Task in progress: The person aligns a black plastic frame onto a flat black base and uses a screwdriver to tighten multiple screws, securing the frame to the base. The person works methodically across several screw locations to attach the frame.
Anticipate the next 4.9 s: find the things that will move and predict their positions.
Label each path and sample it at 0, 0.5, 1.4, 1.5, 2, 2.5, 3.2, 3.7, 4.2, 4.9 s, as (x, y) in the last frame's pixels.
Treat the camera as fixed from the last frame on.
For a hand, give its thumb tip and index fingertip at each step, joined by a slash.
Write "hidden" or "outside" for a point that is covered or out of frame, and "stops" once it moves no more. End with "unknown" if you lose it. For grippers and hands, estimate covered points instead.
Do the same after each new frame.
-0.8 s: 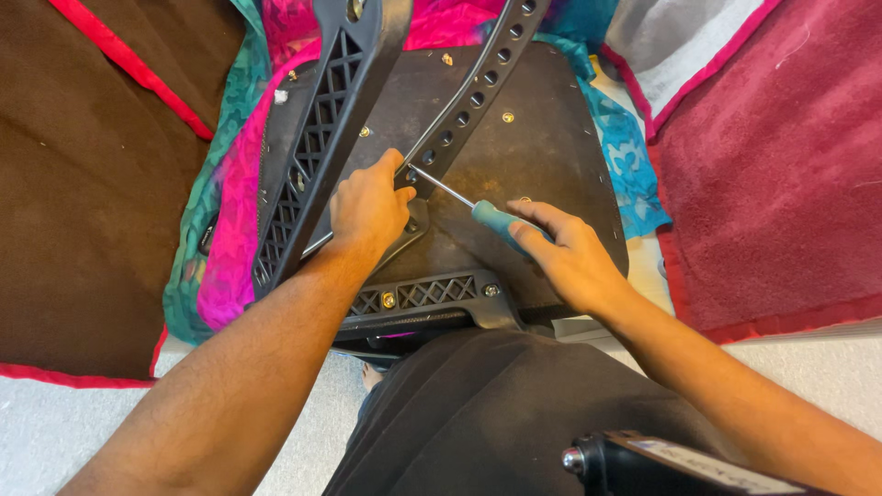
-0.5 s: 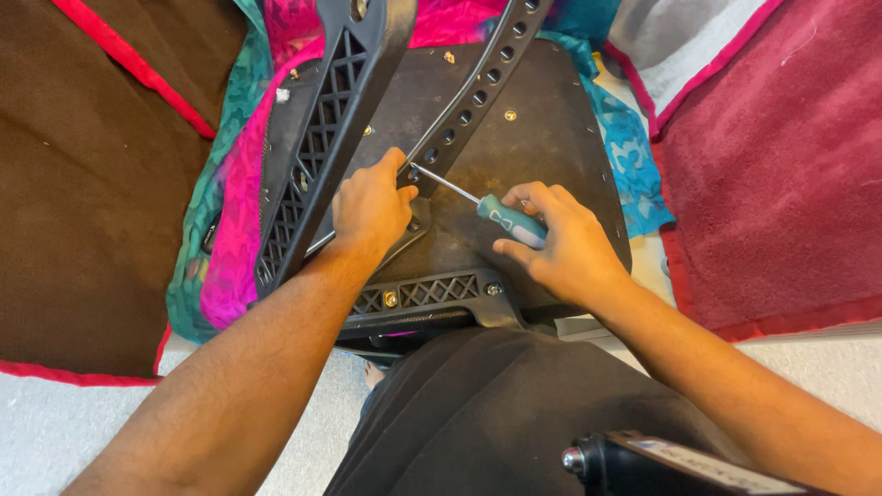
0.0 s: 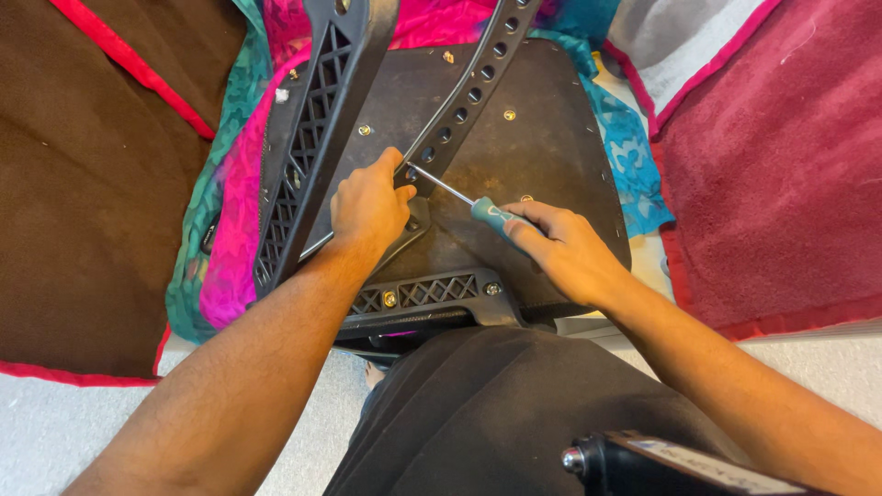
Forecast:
teal-handled screwdriver: (482, 208) (492, 204) (445, 149) stops
black plastic lattice frame: (331, 110) (336, 114) (365, 128) (372, 125) (389, 133) (385, 130) (372, 129) stops
left hand: (411, 191)/(397, 168) (411, 189)/(399, 167) (411, 189)/(412, 170) (402, 151)/(415, 165) (410, 149)/(430, 162) (406, 142)/(428, 156) (409, 153)/(426, 170) stops
right hand: (503, 231)/(495, 213) (508, 230)/(512, 204) (418, 163)/(423, 172) (419, 157)/(425, 172) (431, 160)/(431, 170) (430, 162)/(431, 174) (422, 168)/(426, 171) (426, 165)/(426, 176) (428, 160)/(428, 175) (424, 170)/(427, 178)

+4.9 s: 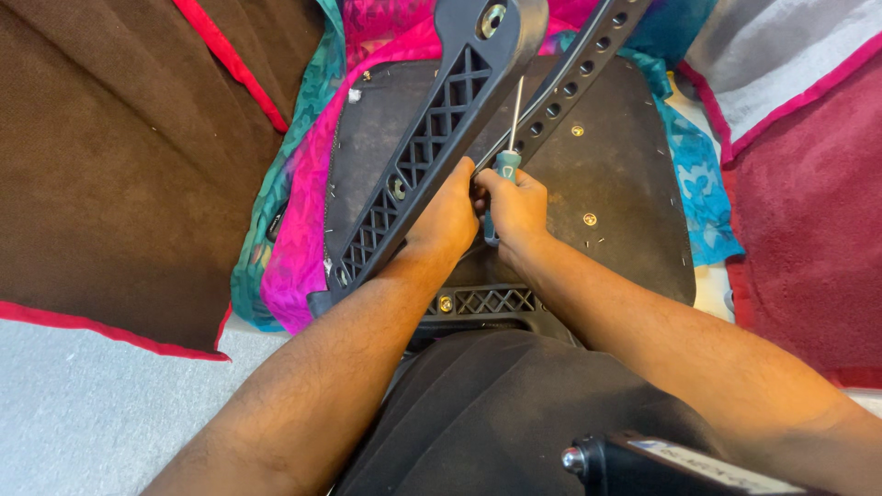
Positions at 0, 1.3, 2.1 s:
teal-handled screwdriver: (507, 163) (600, 226) (652, 190)
black plastic lattice frame: (436, 134) (417, 135) (434, 120)
left hand: (464, 159)/(479, 176) (466, 200)/(457, 181) (476, 209)/(471, 186)
right hand: (479, 177)/(482, 185) (594, 254)/(606, 241) (617, 214)/(626, 207)

